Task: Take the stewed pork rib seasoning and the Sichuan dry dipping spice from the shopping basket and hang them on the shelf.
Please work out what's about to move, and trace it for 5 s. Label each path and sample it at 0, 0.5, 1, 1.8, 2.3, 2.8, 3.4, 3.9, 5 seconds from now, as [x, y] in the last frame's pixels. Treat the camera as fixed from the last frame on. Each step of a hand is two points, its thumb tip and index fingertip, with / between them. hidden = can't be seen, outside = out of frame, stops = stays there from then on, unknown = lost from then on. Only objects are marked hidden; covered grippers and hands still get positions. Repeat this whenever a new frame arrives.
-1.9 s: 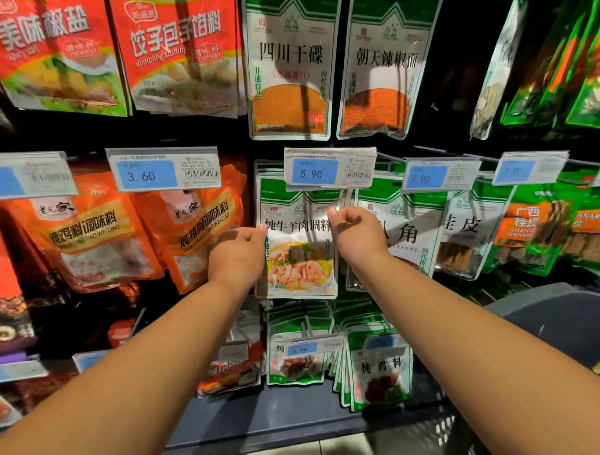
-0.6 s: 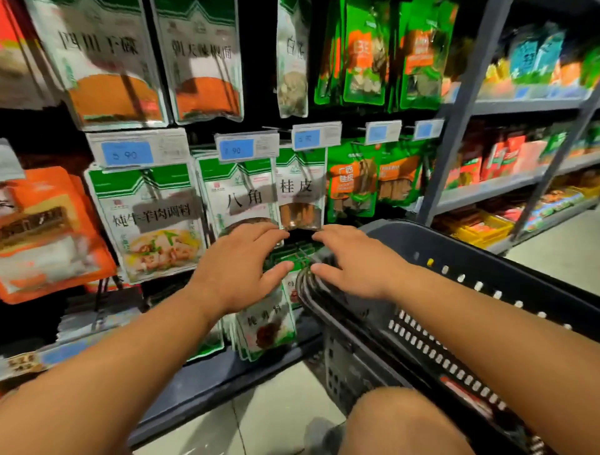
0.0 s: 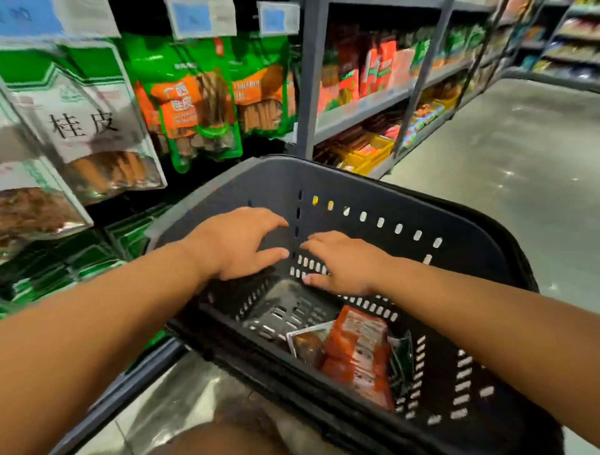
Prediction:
orange pork rib seasoning packet: [361, 327] [361, 327] [362, 325] [336, 325] [303, 281] [272, 289] [277, 288] [269, 277] [263, 226]
orange pork rib seasoning packet: [354, 353] [354, 353] [354, 353] [354, 353] [354, 353] [354, 353] [343, 354] [310, 331] [278, 253]
left hand: [288, 251]/[288, 219] [302, 268]/[307, 240] [304, 298]/[307, 273] [310, 302]/[308, 273] [297, 299]/[300, 282] [273, 283]/[261, 290] [277, 281]/[275, 281] [268, 273]/[255, 281] [276, 245]/[276, 259]
right hand: [304, 275]/[302, 241] [313, 302]/[315, 286] [343, 367]/[343, 341] [349, 324]/[346, 325] [320, 261]/[316, 264] [343, 307]/[349, 312] [368, 335]/[384, 333] [351, 322]/[351, 321] [334, 246]/[334, 249]

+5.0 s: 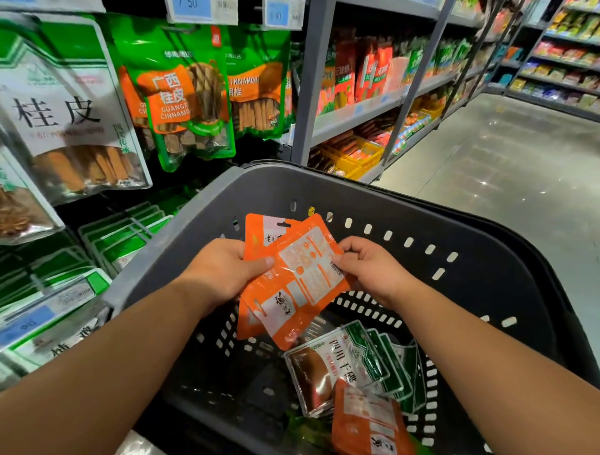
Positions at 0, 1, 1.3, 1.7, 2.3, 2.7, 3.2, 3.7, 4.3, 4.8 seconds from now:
orange pork rib seasoning packet: [264, 239] [263, 245] [260, 240] [259, 233] [264, 242] [265, 246] [257, 249] [260, 245] [258, 238] [251, 234]
orange pork rib seasoning packet: [294, 281] [277, 287] [272, 285] [269, 275] [249, 306] [251, 311] [242, 314] [247, 308] [238, 311] [227, 317]
green and white Sichuan dipping spice packet: [336, 366] [330, 364] [326, 358] [344, 302] [296, 287] [300, 292] [284, 288] [287, 284] [281, 280] [276, 276]
green and white Sichuan dipping spice packet: [386, 364] [386, 364] [386, 364] [386, 364] [386, 364] [386, 364] [386, 364] [337, 363] [335, 341] [350, 301]
left hand: [273, 256]/[272, 271] [266, 258]/[257, 270] [259, 256]/[249, 269] [255, 248]/[246, 267] [275, 256]/[270, 273] [278, 258]/[270, 280] [264, 256]/[250, 276] [266, 255]/[246, 274] [261, 247]/[245, 268] [257, 243]/[241, 266]
right hand: [333, 257]/[332, 260] [358, 336]/[362, 340] [353, 331]/[353, 332] [348, 283]/[350, 285] [313, 234]/[310, 238] [309, 234]/[306, 238] [340, 300]/[347, 305] [367, 334]/[372, 346] [365, 336]/[363, 330] [368, 281]/[366, 280]

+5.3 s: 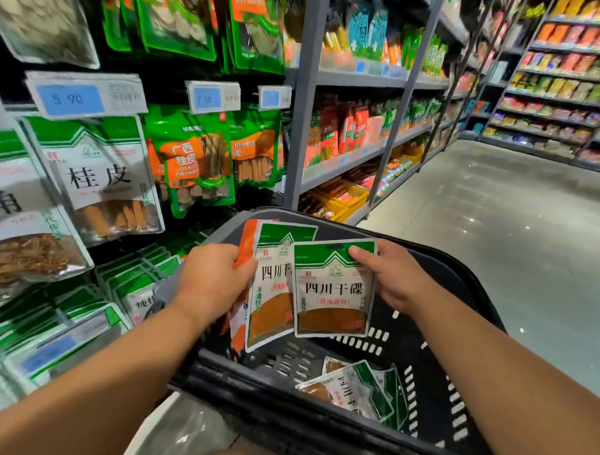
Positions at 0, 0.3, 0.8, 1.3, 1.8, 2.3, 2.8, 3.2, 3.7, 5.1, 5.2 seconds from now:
orange pork rib seasoning packet: [245, 250] [216, 218] outside hidden hidden hidden hidden hidden hidden hidden hidden
orange pork rib seasoning packet: [238, 319] [214, 295] outside hidden hidden hidden hidden hidden hidden hidden hidden
green and white Sichuan dipping spice packet: [275, 284] [245, 252] outside hidden hidden hidden hidden hidden hidden hidden hidden
green and white Sichuan dipping spice packet: [333, 288] [313, 253] [130, 167] hidden hidden hidden hidden hidden hidden hidden hidden
left hand: [252, 257]/[237, 282] [231, 221]/[217, 255] [6, 151]/outside unknown
right hand: [349, 251]/[342, 251] [340, 211]/[328, 208] [257, 107]/[237, 99] outside unknown

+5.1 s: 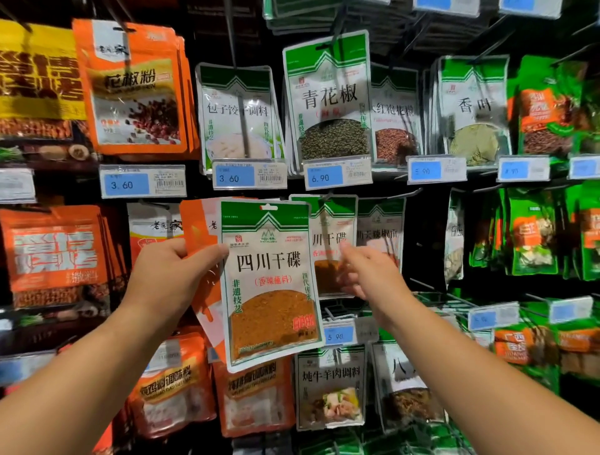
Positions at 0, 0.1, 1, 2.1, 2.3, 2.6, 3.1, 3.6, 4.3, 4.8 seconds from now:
orange pork rib seasoning packet: [200, 230] [205, 230] [228, 231] [212, 228] [215, 230] [234, 233] [267, 263] [275, 316] [313, 320] [303, 312]
orange pork rib seasoning packet: [212, 314] [218, 314] [257, 289] [256, 286] [260, 289] [279, 293] [314, 326] [362, 309] [377, 285] [346, 309]
green and white Sichuan dipping spice packet: [271, 283] [278, 284] [343, 265] [328, 247] [327, 245] [323, 240] stops
left hand: [225, 247]/[225, 269] [231, 247]/[228, 268] [237, 248]/[234, 264] [223, 246]/[220, 258] [227, 249]/[226, 256] [244, 255]/[245, 257] [275, 280]/[277, 290] [270, 288]/[278, 296] [295, 282]/[307, 284] [303, 275]/[328, 291]
right hand: [337, 242]/[336, 258] [317, 265]/[315, 276] [359, 259]/[357, 257] [341, 240]/[361, 255] [343, 244]/[365, 248] [352, 244]/[364, 233] [348, 312]/[348, 302] [400, 313]/[398, 307] [398, 311]/[405, 312] [359, 347]/[353, 339]

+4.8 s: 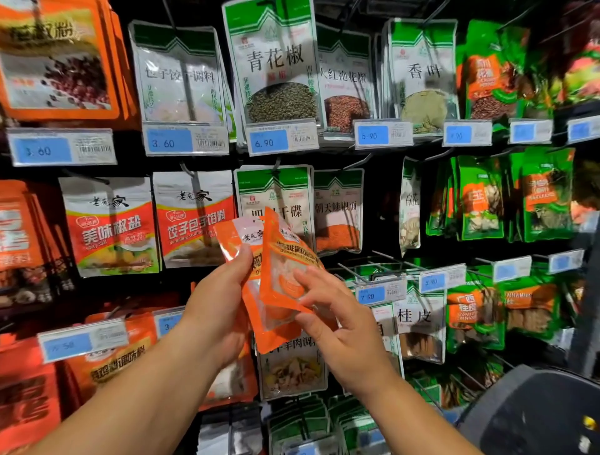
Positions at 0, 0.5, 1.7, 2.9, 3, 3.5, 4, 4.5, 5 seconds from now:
orange pork rib seasoning packet: [251, 281] [246, 259] [166, 353] [108, 412] [110, 413] [106, 423] [145, 425] [199, 391] [205, 379]
orange pork rib seasoning packet: [288, 272] [295, 280] [248, 339] [209, 380] [212, 379] [213, 364] [211, 350] hidden hidden
left hand: [250, 244]/[279, 260] [266, 276]/[271, 270] [160, 338]/[172, 326] [88, 395]/[102, 379] [88, 399]/[102, 381] [88, 408]/[101, 393] [131, 404]/[141, 389] [179, 375]/[186, 372] [171, 360]/[182, 374]
right hand: [299, 307]/[296, 301] [303, 305]/[311, 287] [271, 341]/[268, 327] [229, 377]/[223, 371] [226, 374]/[219, 369] [225, 361]/[238, 369] [190, 385]/[187, 398] [228, 366]/[222, 365] [235, 346]/[231, 364]

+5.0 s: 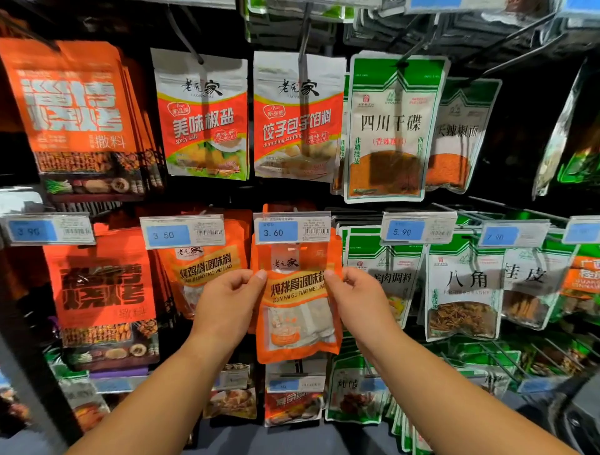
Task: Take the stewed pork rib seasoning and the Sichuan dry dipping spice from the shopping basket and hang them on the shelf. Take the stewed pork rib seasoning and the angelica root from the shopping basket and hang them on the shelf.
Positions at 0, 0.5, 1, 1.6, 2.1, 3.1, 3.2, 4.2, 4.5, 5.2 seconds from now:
orange pork rib seasoning packet: [297, 296] [294, 298] [293, 291] [293, 276] [295, 277] hidden hidden hidden hidden hidden
left hand: [262, 270]/[271, 286] [256, 267]/[267, 278] [257, 260]/[270, 276] [259, 250]/[262, 260] [278, 275]/[271, 265] outside outside outside outside outside
right hand: [325, 269]/[321, 285] [331, 263]/[323, 284] [329, 255]/[323, 287] [327, 251]/[323, 282] [337, 287]/[348, 275] outside outside outside outside outside

